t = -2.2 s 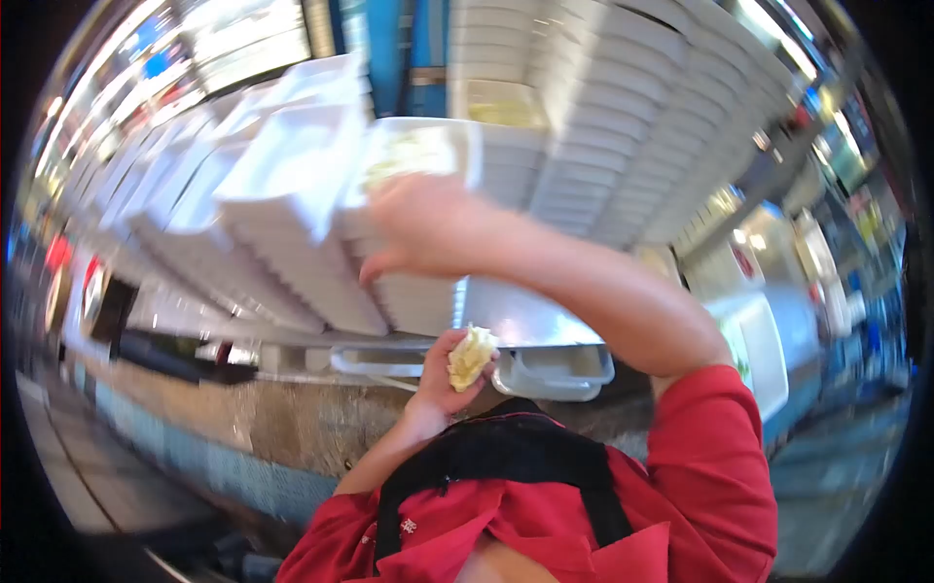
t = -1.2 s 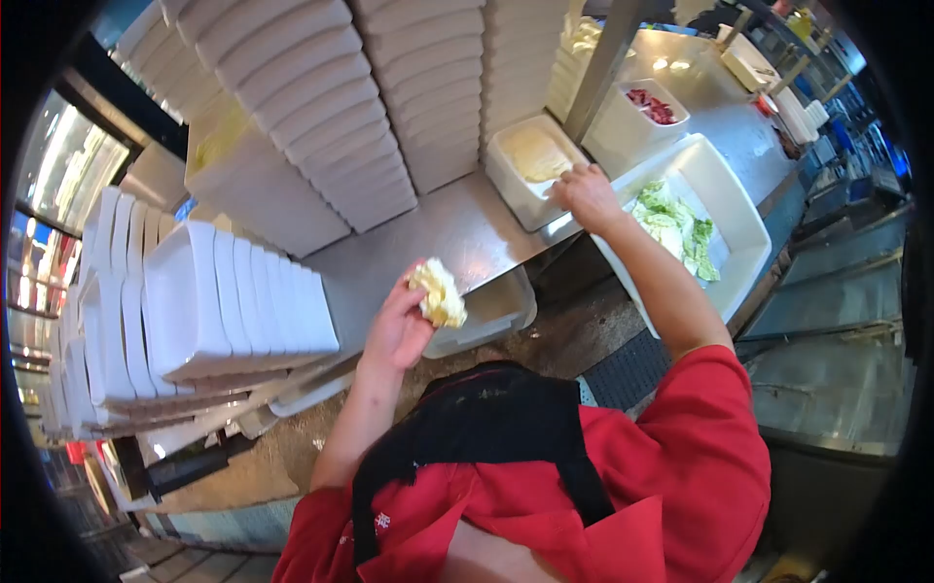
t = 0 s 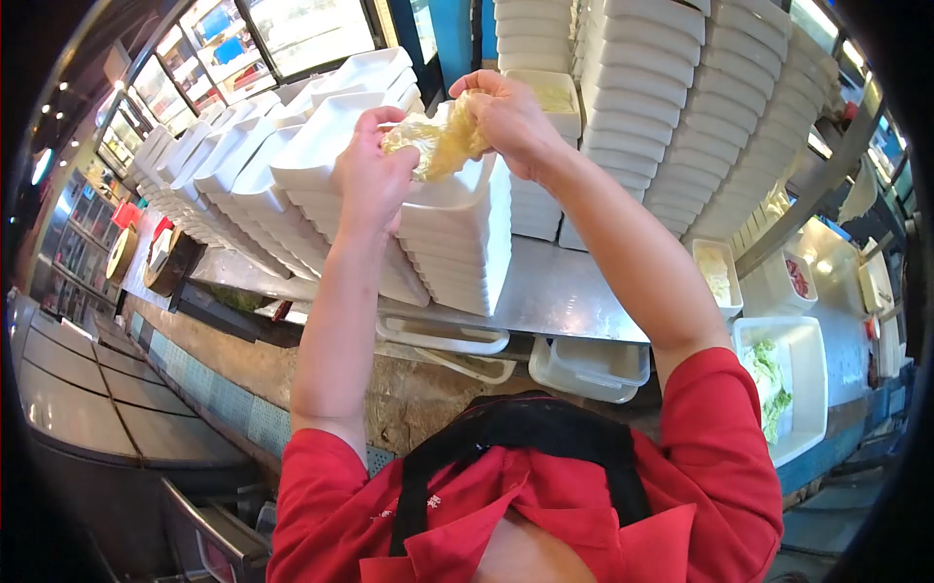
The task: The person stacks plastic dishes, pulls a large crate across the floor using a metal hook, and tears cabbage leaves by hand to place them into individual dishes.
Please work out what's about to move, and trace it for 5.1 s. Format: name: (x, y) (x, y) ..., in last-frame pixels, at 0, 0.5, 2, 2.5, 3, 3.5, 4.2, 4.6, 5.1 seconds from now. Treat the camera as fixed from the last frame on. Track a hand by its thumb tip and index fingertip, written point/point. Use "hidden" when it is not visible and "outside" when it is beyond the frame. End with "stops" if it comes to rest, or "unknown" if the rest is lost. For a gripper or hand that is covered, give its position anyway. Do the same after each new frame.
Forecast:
white rectangular plastic dish: (452, 182) (452, 182) (457, 163) (663, 249) (724, 266) stops
pale yellow cabbage heart leaves: (438, 138) (465, 105) (460, 154) (667, 246) (725, 265) stops
large napa cabbage head: (762, 386) (762, 386) (762, 386) (762, 386) (762, 386) (739, 378) (783, 370) (793, 385) (830, 372)
left hand: (415, 156)/(407, 119) (422, 129)/(434, 104) (421, 198)/(434, 187) (574, 203)/(591, 163) (705, 270)/(695, 251) (718, 282)/(709, 255) (799, 345)/(795, 353) (808, 351)/(802, 361) (842, 338)/(836, 345)
right hand: (459, 113)/(450, 102) (454, 133)/(451, 88) (439, 228)/(429, 207) (654, 318)/(666, 311) (728, 310)/(734, 308) (743, 402)/(762, 364) (801, 418)/(815, 404) (812, 405)/(817, 390) (848, 381)/(848, 371)

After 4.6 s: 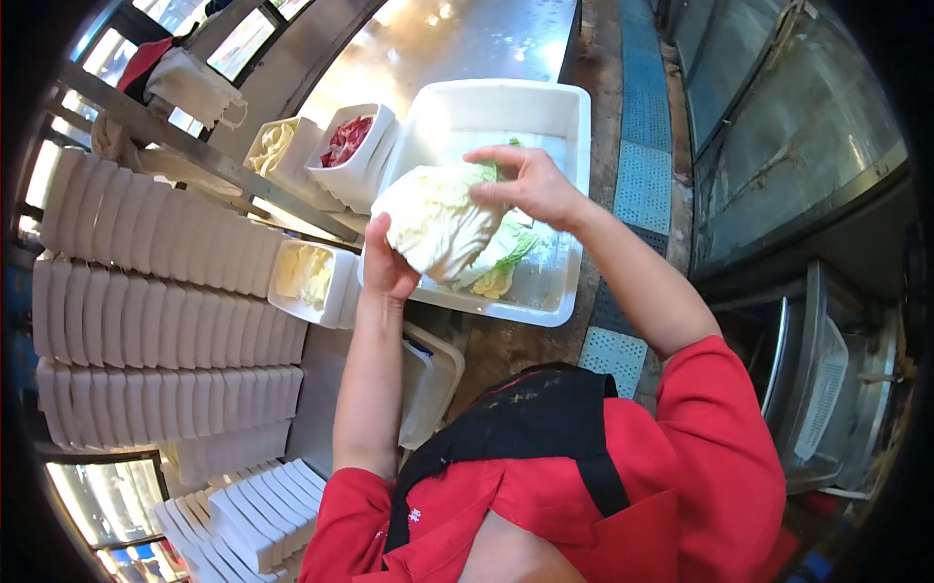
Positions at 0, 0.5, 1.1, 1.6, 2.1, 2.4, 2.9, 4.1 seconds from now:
white rectangular plastic dish: (236, 531) (236, 531) (236, 531) (236, 531) (236, 531) (236, 531) (236, 531) (235, 328)
large napa cabbage head: (441, 219) (423, 155) (526, 250) (500, 229) (500, 229) (500, 229) (500, 229) hidden
green-white cabbage leaves: hidden hidden hidden (459, 235) (371, 266) (296, 411) outside (254, 520)
pale green cabbage leaves: hidden hidden hidden hidden hidden (296, 405) (220, 545) (227, 338)
left hand: (377, 209)/(417, 184) (352, 147)/(391, 128) (439, 257)/(470, 230) (428, 240)/(441, 229) (321, 273)/(333, 242) (291, 442)/(270, 408) outside (245, 529)/(216, 522)
right hand: (475, 192)/(464, 162) (451, 104)/(440, 99) (520, 195)/(518, 196) (562, 194)/(567, 160) (381, 257)/(387, 216) (287, 422)/(260, 392) (215, 558)/(196, 543) (281, 356)/(266, 350)

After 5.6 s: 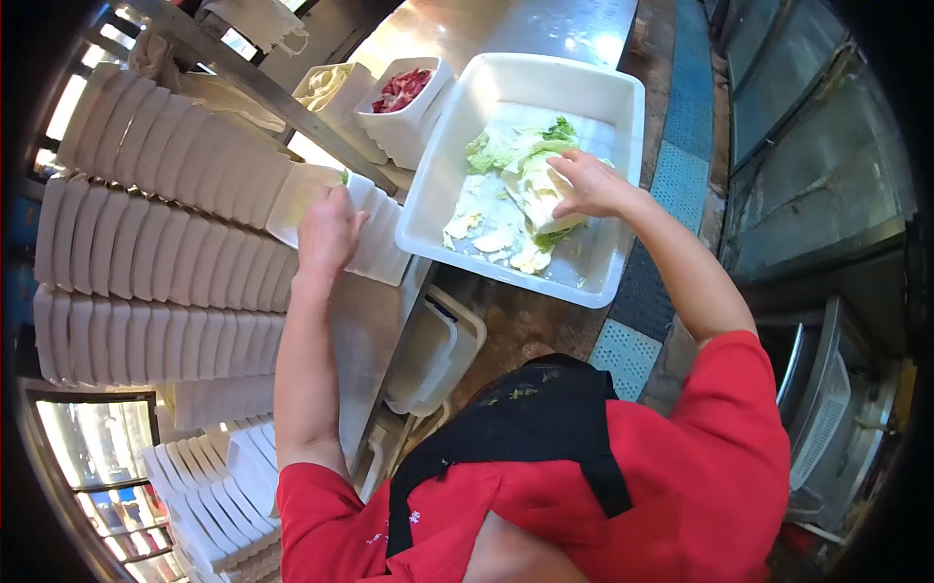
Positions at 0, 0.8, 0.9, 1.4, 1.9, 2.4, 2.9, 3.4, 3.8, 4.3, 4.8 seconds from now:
white rectangular plastic dish: (248, 469) (248, 469) (248, 469) (248, 469) (248, 469) (248, 469) (248, 469) (248, 469) (248, 469) (249, 481) (253, 401)
green-white cabbage leaves: (324, 191) (322, 214) (315, 218) stops
green-white cabbage leaves: hidden hidden (542, 189) (345, 306) (242, 466) (260, 536) (265, 534) (286, 541) (294, 541) (282, 553) (264, 459)
pale green cabbage leaves: hidden hidden hidden hidden hidden (250, 517) (255, 510) (252, 475) (240, 488) (242, 487) (241, 420)
left hand: (364, 217)/(344, 203) (321, 242)/(276, 231) (302, 252)/(270, 253) (308, 302)/(376, 280) (256, 484)/(229, 463) (270, 534)/(264, 530) (268, 540)/(264, 536) (287, 540)/(282, 534) (294, 541)/(289, 535) (281, 558)/(268, 548) (259, 461)/(247, 451)
right hand: (557, 209)/(554, 165) (517, 172)/(512, 171) (521, 159)/(516, 159) (375, 294)/(343, 295) (261, 481)/(227, 439) (268, 527)/(239, 512) (264, 513)/(253, 506) (246, 478)/(233, 457) (263, 501)/(257, 497) (275, 508)/(269, 503) (292, 435)/(271, 441)

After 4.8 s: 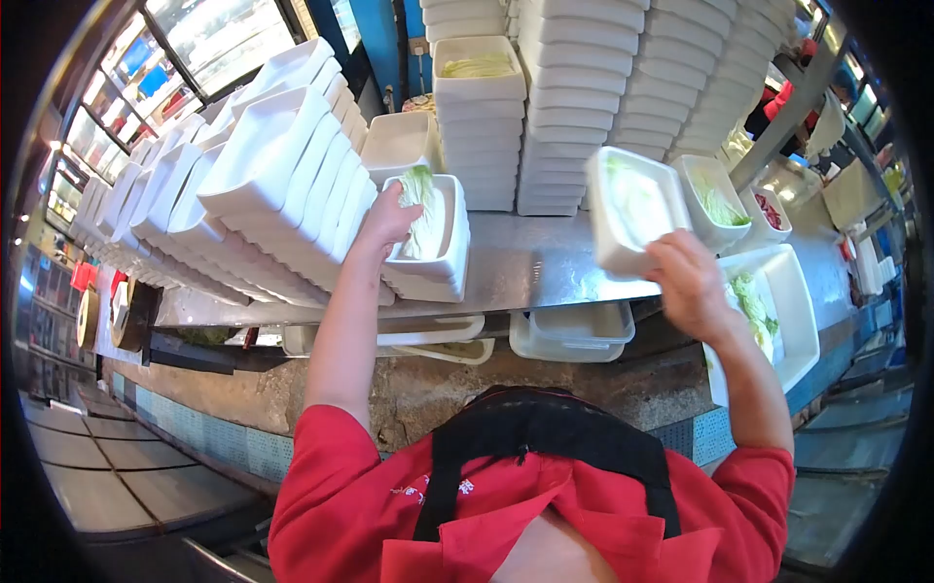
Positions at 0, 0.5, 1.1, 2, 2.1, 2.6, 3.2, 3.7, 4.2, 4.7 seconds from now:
white rectangular plastic dish: (638, 208) (762, 179) (723, 180) hidden hidden hidden hidden hidden hidden hidden
white rectangular plastic dish: (422, 222) (422, 222) (420, 217) (759, 181) (749, 182) (753, 182) (741, 174) (728, 172) stops
large napa cabbage head: (759, 335) (759, 335) (759, 335) (759, 335) (759, 335) (750, 353) stops
green-white cabbage leaves: (420, 213) (417, 204) (421, 211) (754, 171) (746, 173) (750, 173) (735, 164) (725, 169) stops
pale green cabbage leaves: (636, 204) (766, 178) (724, 179) hidden hidden hidden hidden hidden hidden hidden
green-white cabbage leaves: hidden hidden hidden hidden hidden hidden (766, 342) (799, 319) (604, 259) (432, 265)
left hand: (422, 208)/(414, 186) (426, 228)/(432, 187) (416, 262)/(420, 242) (757, 224)/(762, 210) (753, 224)/(757, 212) (761, 219)/(767, 209) (759, 222)/(763, 208) (782, 315)/(785, 296) (606, 259)/(609, 242) (431, 274)/(425, 259)
right hand: (657, 272)/(653, 254) (770, 228)/(772, 217) (740, 226)/(742, 217) (792, 298)/(796, 288) (794, 325)/(797, 317) (751, 334)/(761, 334) (776, 344)/(774, 340) (803, 323)/(800, 309) (627, 270)/(622, 230) (438, 273)/(436, 249)

